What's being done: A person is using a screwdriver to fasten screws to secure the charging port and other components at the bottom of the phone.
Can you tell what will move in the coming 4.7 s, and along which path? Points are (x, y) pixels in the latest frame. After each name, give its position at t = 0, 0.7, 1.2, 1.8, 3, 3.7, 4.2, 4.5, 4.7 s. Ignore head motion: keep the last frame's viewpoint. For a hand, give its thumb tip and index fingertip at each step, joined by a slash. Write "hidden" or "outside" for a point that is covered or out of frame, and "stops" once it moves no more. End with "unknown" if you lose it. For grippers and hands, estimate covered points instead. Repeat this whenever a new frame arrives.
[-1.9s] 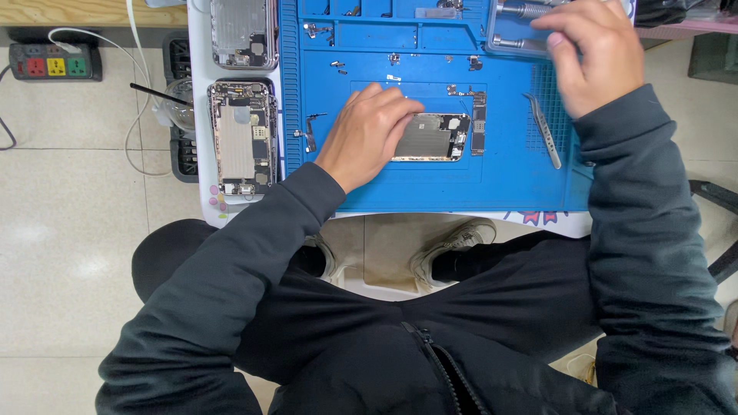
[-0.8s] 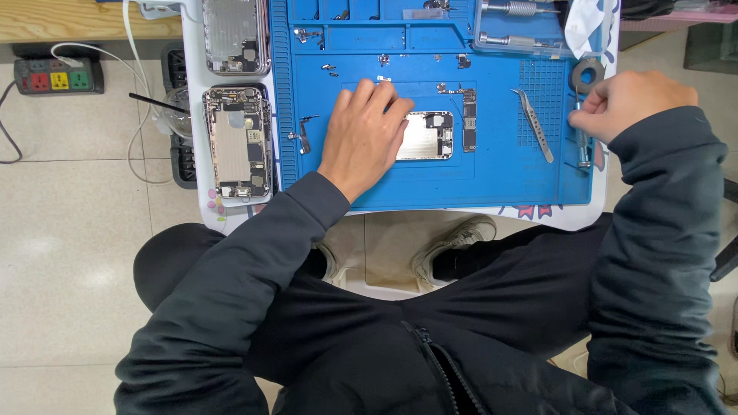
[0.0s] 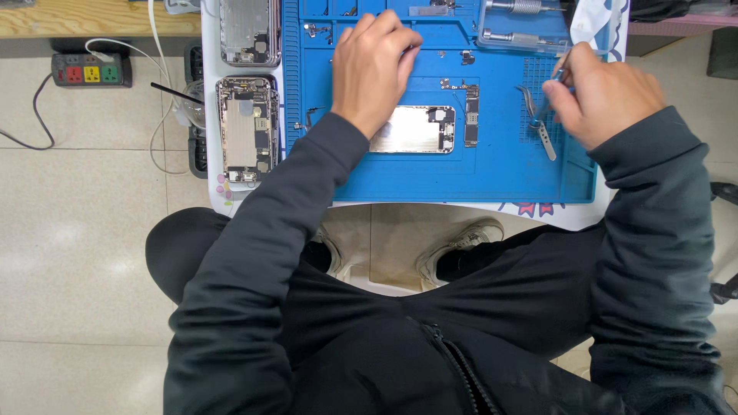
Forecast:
blue precision screwdriver: (550, 90) (522, 100) (522, 99) (549, 70) (479, 81) (493, 114) (481, 119) (483, 122) (486, 125)
left hand: (415, 45)/(415, 44) (419, 29)/(427, 51) (422, 14)/(444, 41) (438, 19)/(448, 6) (382, 86)/(395, 106) (394, 111)/(415, 129) (399, 117)/(420, 134) stops
right hand: (550, 84)/(574, 77) (516, 97)/(532, 83) (513, 95)/(538, 83) (543, 60)/(553, 54) (488, 75)/(475, 81) (481, 106)/(478, 109) (454, 120)/(458, 116) (450, 120)/(460, 118) (452, 120)/(463, 120)

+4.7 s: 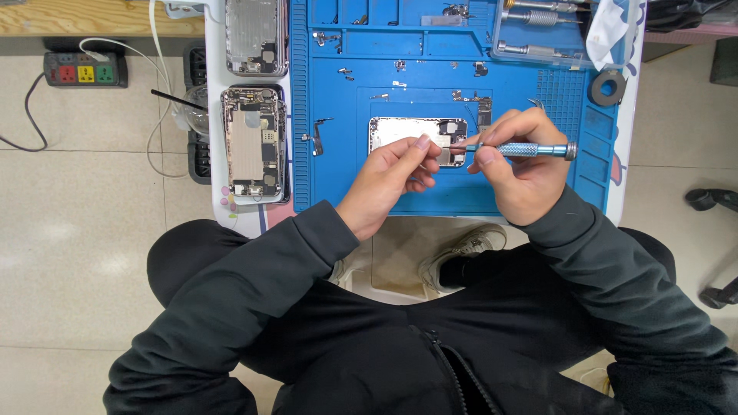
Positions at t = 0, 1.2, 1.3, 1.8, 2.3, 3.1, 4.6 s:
blue precision screwdriver: (513, 150) (505, 162) (505, 162) (504, 163) (509, 156) (517, 120) (446, 118)
left hand: (424, 140)/(441, 154) (429, 144)/(447, 155) (428, 144)/(446, 155) (428, 145)/(445, 157) (422, 138)/(445, 154) (400, 168)/(409, 135) (393, 141)/(398, 127)
right hand: (477, 144)/(488, 143) (471, 155)/(482, 156) (471, 155)/(482, 156) (469, 155)/(479, 156) (473, 149)/(485, 153) (507, 116)/(504, 119) (436, 117)/(441, 107)

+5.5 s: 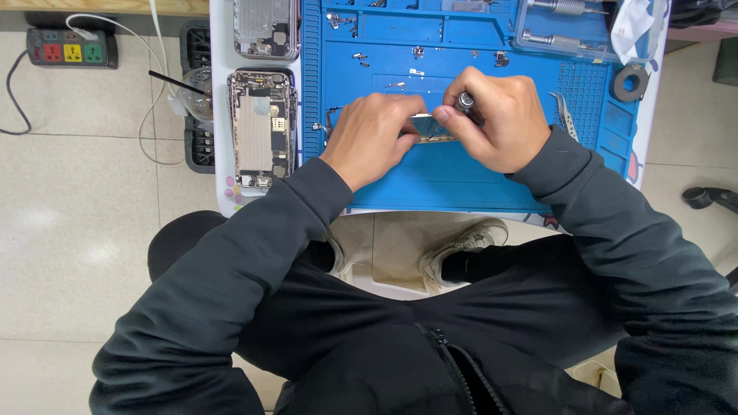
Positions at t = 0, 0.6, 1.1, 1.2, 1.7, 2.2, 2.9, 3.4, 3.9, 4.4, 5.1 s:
blue precision screwdriver: (459, 108) (456, 110) (456, 108) (455, 109) (456, 109) (454, 111) (470, 106) stops
left hand: (410, 130)/(411, 128) (408, 132)/(410, 127) (408, 131)/(414, 125) (409, 132)/(414, 126) (409, 132)/(414, 125) (405, 131)/(408, 127) (417, 136)/(416, 123) (438, 147)/(421, 124) (430, 137)/(423, 125) (424, 137)/(423, 122) (420, 139)/(422, 124)
right hand: (439, 110)/(449, 107) (436, 111)/(450, 109) (436, 109)/(448, 107) (436, 109)/(448, 108) (435, 110)/(448, 107) (434, 111)/(444, 106) (465, 95)/(470, 96) (485, 86)/(482, 89) (481, 91)/(481, 87) stops

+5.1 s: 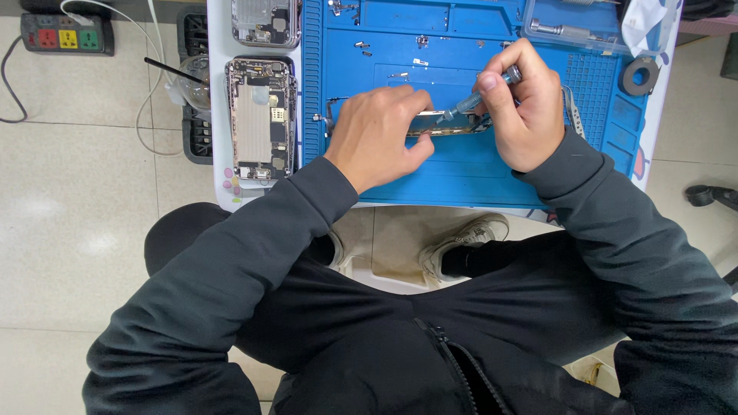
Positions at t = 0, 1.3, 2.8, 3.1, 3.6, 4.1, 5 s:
blue precision screwdriver: (476, 98) (479, 99) (476, 109) (476, 109) (476, 109) (475, 113) (457, 118)
left hand: (422, 131)/(424, 116) (421, 134)/(423, 119) (417, 127)/(423, 119) (418, 127)/(423, 120) (418, 128)/(422, 120) (405, 128)/(421, 119) (406, 125)/(417, 120)
right hand: (487, 86)/(485, 78) (495, 84)/(482, 80) (492, 81)/(483, 87) (492, 82)/(481, 85) (491, 81)/(481, 86) (490, 92)/(482, 93) (459, 106)/(466, 108)

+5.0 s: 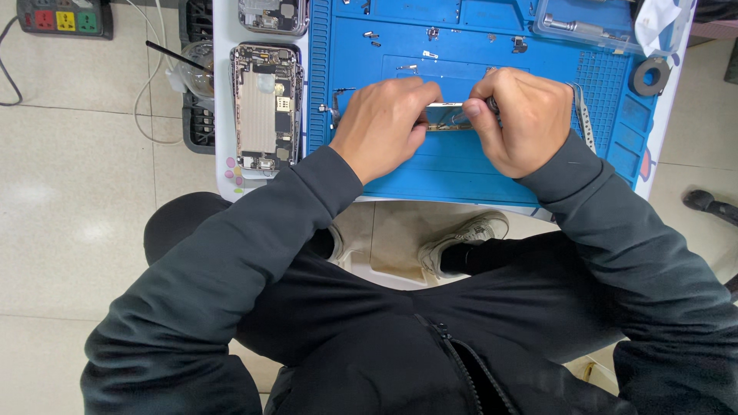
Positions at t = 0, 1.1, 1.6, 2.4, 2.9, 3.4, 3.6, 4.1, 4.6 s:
blue precision screwdriver: (468, 113) (448, 114) (439, 117) (440, 115) (444, 112) (440, 111) (440, 114) (440, 115) hidden
left hand: (414, 118)/(426, 113) (414, 116)/(422, 113) (410, 115)/(412, 114) (411, 114)/(418, 109) (416, 117)/(430, 99) (415, 116)/(431, 102) (414, 114)/(426, 104) (414, 114)/(418, 108) (414, 114)/(420, 108)
right hand: (471, 100)/(478, 102) (454, 101)/(451, 94) (436, 96)/(437, 90) (449, 89)/(439, 85) (444, 94)/(431, 66) (441, 90)/(432, 75) (440, 90)/(438, 75) stops

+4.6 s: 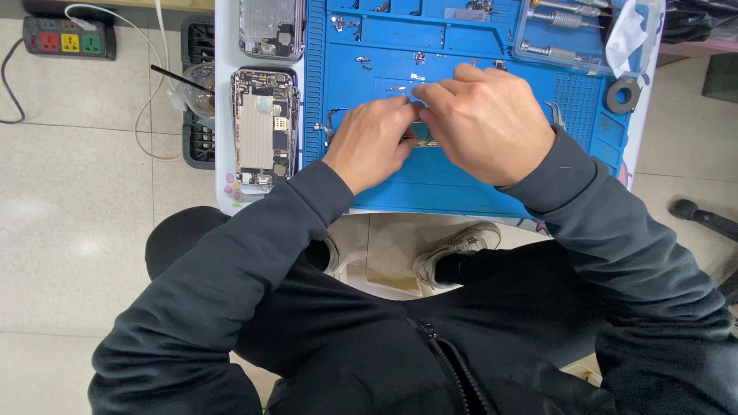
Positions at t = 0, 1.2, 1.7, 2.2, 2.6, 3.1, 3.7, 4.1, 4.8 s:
open phone housing: (424, 134) (421, 136) (423, 136) (422, 136) (422, 133) (425, 131) (440, 130) stops
blue precision screwdriver: hidden hidden hidden hidden hidden (432, 131) (534, 111) (546, 111) (542, 113)
left hand: (405, 132)/(410, 126) (412, 133)/(406, 136) (410, 135)/(403, 141) (410, 135)/(406, 136) (409, 133)/(407, 134) (407, 133)/(419, 121) (417, 132)/(412, 136) (423, 133)/(415, 137) (424, 135)/(416, 138)
right hand: (426, 106)/(426, 101) (429, 118)/(427, 116) (432, 119)/(428, 116) (434, 119)/(429, 112) (432, 118)/(431, 109) (429, 120)/(431, 100) (530, 96)/(533, 102) (550, 94)/(556, 91) (547, 96)/(550, 95)

